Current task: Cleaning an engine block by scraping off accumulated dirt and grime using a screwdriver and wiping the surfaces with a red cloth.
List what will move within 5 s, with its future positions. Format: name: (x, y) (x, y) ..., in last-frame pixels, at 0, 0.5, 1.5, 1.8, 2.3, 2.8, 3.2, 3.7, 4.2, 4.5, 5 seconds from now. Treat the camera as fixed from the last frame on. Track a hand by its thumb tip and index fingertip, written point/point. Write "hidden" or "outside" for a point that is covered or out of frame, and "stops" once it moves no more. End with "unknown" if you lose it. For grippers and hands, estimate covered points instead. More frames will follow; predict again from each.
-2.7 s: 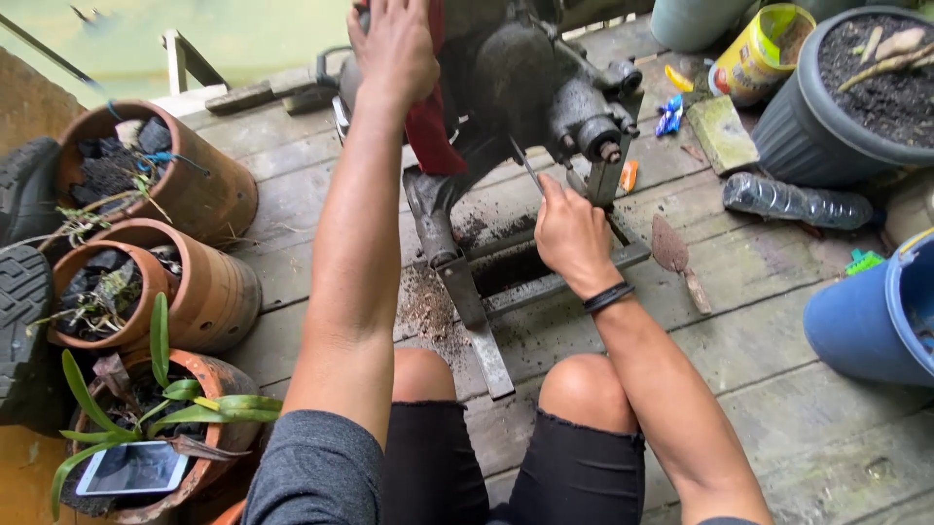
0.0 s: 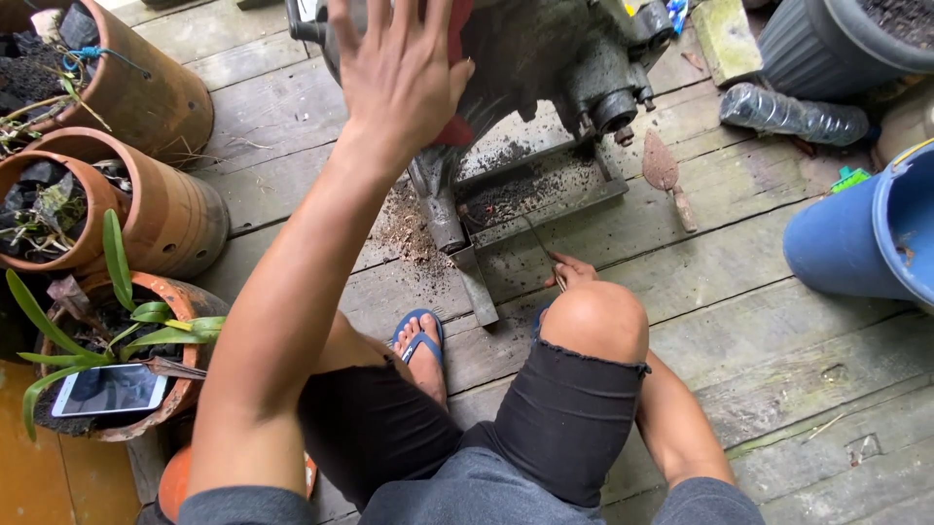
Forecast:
orange-handled screwdriver: (555, 265) (621, 246) (746, 50) (686, 56) (647, 90) (583, 130) (556, 142) (544, 134) (542, 121) (512, 130) (476, 119)
left hand: (463, 74)/outside (426, 137)/(411, 133) outside outside (421, 116)/(394, 109) (454, 165)/(457, 150) (400, 148)/(412, 149) (399, 157)/(405, 159) (392, 156)/(400, 158) (376, 162)/(382, 162) (379, 162)/(385, 162)
right hand: (567, 265)/(560, 251) (625, 253)/(614, 229) (747, 33)/(721, 34) (662, 27)/(666, 27) (623, 70)/(623, 70) (567, 118)/(561, 113) (541, 139)/(534, 133) (513, 136)/(510, 131) (511, 128)/(507, 121) (495, 127)/(488, 121) (459, 123)/(451, 120)

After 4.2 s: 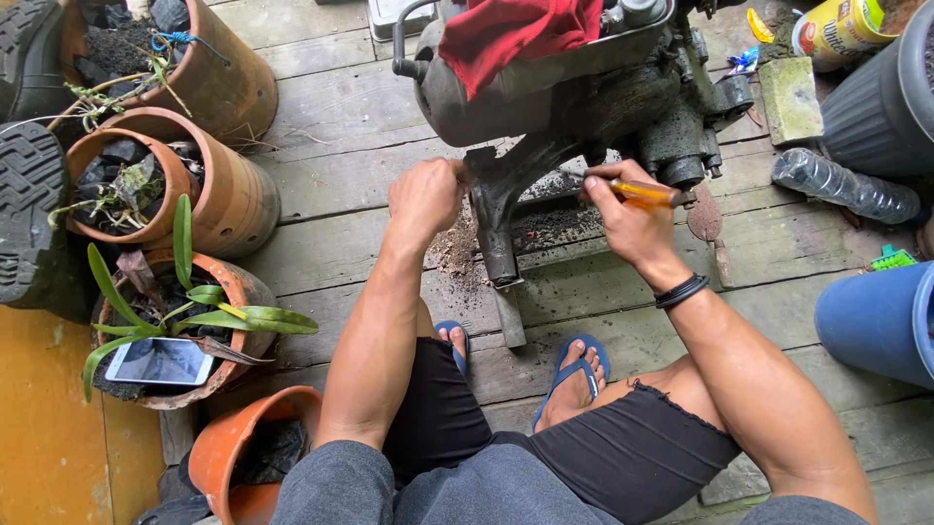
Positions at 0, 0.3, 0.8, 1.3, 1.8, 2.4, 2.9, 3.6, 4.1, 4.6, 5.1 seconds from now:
orange-handled screwdriver: (613, 185) (583, 190) (549, 172) (546, 195) (605, 198) (583, 184) (596, 185) (600, 192) (617, 183) (585, 195) (588, 195)
left hand: (458, 188)/(465, 190) (442, 191)/(447, 191) (446, 193)/(451, 193) (443, 146)/(444, 139) (463, 132)/(459, 116) (469, 145)/(464, 131) stops
right hand: (581, 186)/(578, 179) (567, 183)/(561, 178) (532, 173)/(525, 170) (533, 180)/(529, 178) (585, 183)/(586, 184) (568, 158)/(570, 161) (579, 161)/(581, 162) (584, 168)/(585, 167) (605, 160)/(600, 161) (574, 178)/(578, 177) (576, 178)/(578, 176)

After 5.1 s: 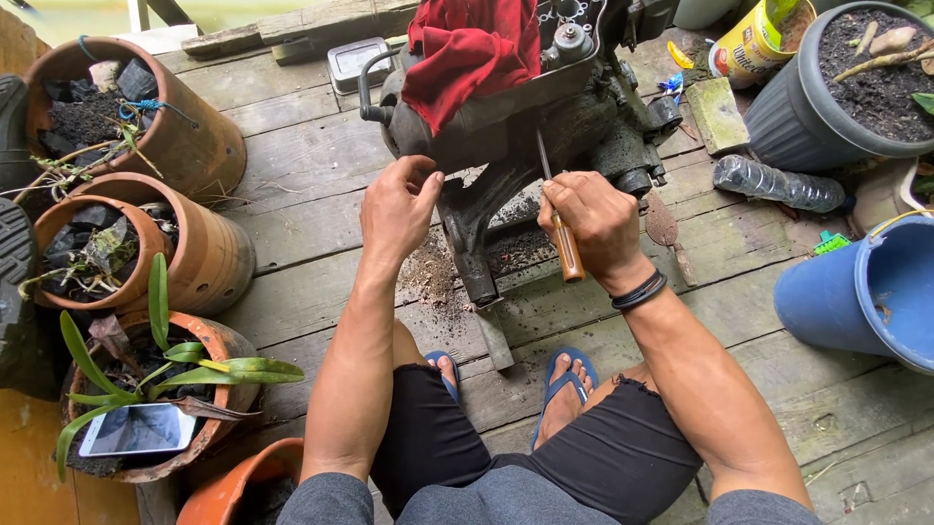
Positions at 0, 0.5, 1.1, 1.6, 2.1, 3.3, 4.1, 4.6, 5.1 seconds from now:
orange-handled screwdriver: (555, 207) (573, 204) (641, 180) (632, 173) (626, 171) (599, 186) (639, 182) (661, 178) (688, 172)
left hand: (442, 180)/(435, 167) (442, 179)/(435, 167) (451, 179)/(443, 167) (453, 181)/(445, 169) (448, 161)/(441, 145) (465, 163)/(457, 144) (459, 165)/(453, 149) stops
right hand: (541, 193)/(543, 191) (562, 191)/(560, 191) (619, 163)/(613, 158) (614, 154)/(608, 151) (610, 150)/(603, 146) (588, 173)/(580, 173) (628, 170)/(618, 167) (651, 161)/(643, 159) (679, 153)/(672, 154)

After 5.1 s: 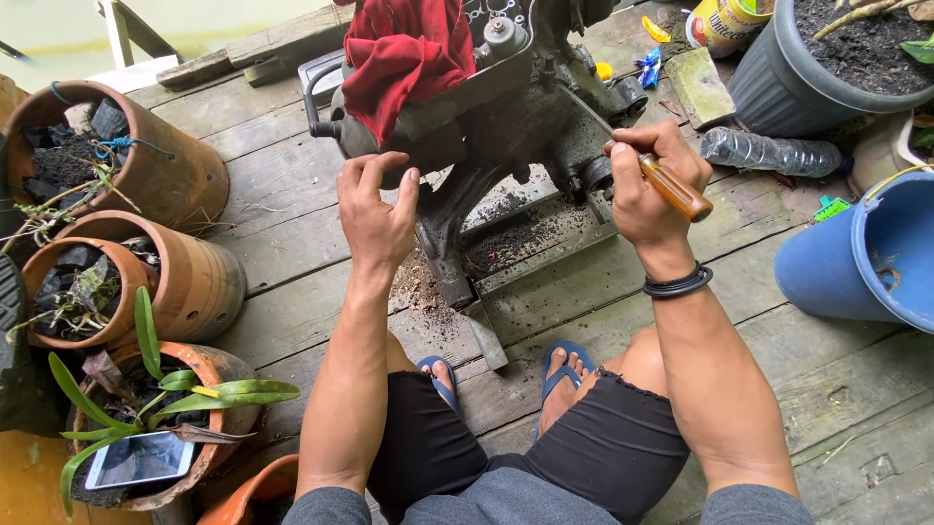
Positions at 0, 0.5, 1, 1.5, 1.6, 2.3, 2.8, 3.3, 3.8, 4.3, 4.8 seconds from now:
orange-handled screwdriver: (636, 155) (629, 151) (636, 149) (642, 148) (642, 147) (647, 147) (638, 149) (644, 143) (663, 136) (657, 139) (644, 150)
right hand: (624, 136)/(618, 137) (616, 132)/(609, 133) (624, 131)/(615, 131) (628, 131)/(620, 131) (628, 131)/(621, 131) (629, 133)/(623, 132) (622, 133)/(615, 132) (628, 129)/(620, 127) (653, 122)/(646, 122) (644, 122)/(639, 125) (623, 129)/(620, 126)

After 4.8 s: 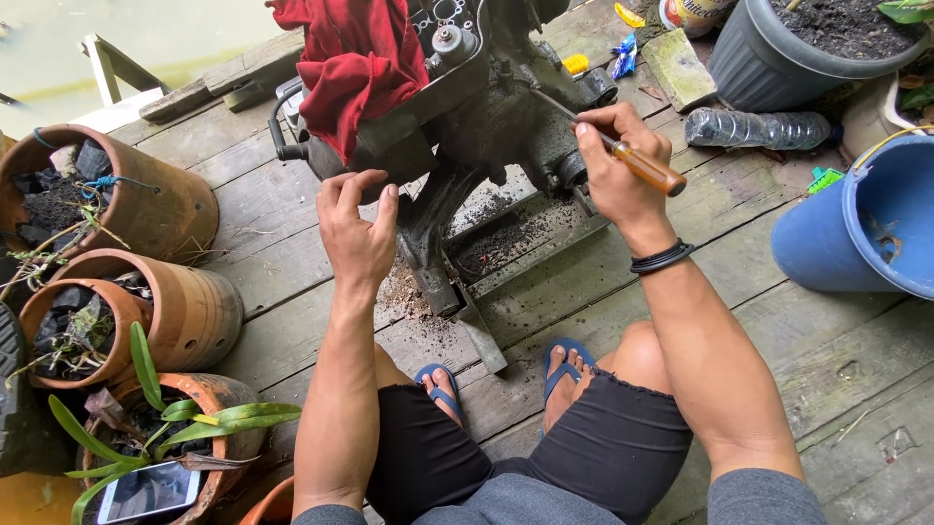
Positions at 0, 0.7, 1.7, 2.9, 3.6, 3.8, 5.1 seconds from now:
orange-handled screwdriver: (610, 143) (621, 137) (611, 147) (639, 154) (610, 165) (572, 196) (559, 284)
left hand: (391, 188)/(382, 174) (388, 187)/(379, 173) (386, 187)/(378, 172) (418, 211)/(410, 203) (402, 210)/(396, 213) (392, 205)/(387, 210) (385, 206)/(378, 197)
right hand: (587, 123)/(583, 121) (587, 124)/(582, 120) (586, 127)/(580, 123) (610, 154)/(608, 155) (577, 165)/(575, 162) (552, 194)/(548, 185) (556, 291)/(549, 278)

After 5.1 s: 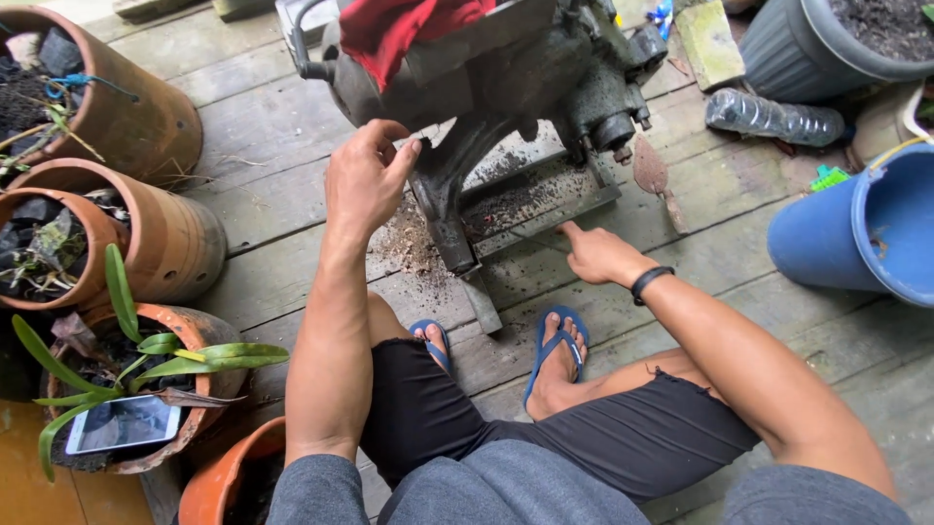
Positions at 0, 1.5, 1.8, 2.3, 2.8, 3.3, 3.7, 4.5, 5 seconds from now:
orange-handled screwdriver: (572, 254) (518, 274) (514, 270) (517, 277) (518, 274) (521, 277) (532, 274) (678, 181) (720, 168)
left hand: (415, 147)/(407, 137) (419, 144)/(408, 139) (413, 144)/(405, 139) (414, 143)/(405, 140) (416, 146)/(408, 142) (420, 147)/(412, 141) (474, 187)/(461, 172) (466, 200)/(453, 189) (465, 25)/outside
right hand: (569, 260)/(561, 246) (517, 278)/(517, 267) (516, 275)/(512, 269) (521, 283)/(516, 276) (516, 276)/(518, 273) (520, 279)/(518, 283) (534, 280)/(537, 285) (685, 196)/(672, 179) (722, 175)/(715, 162)

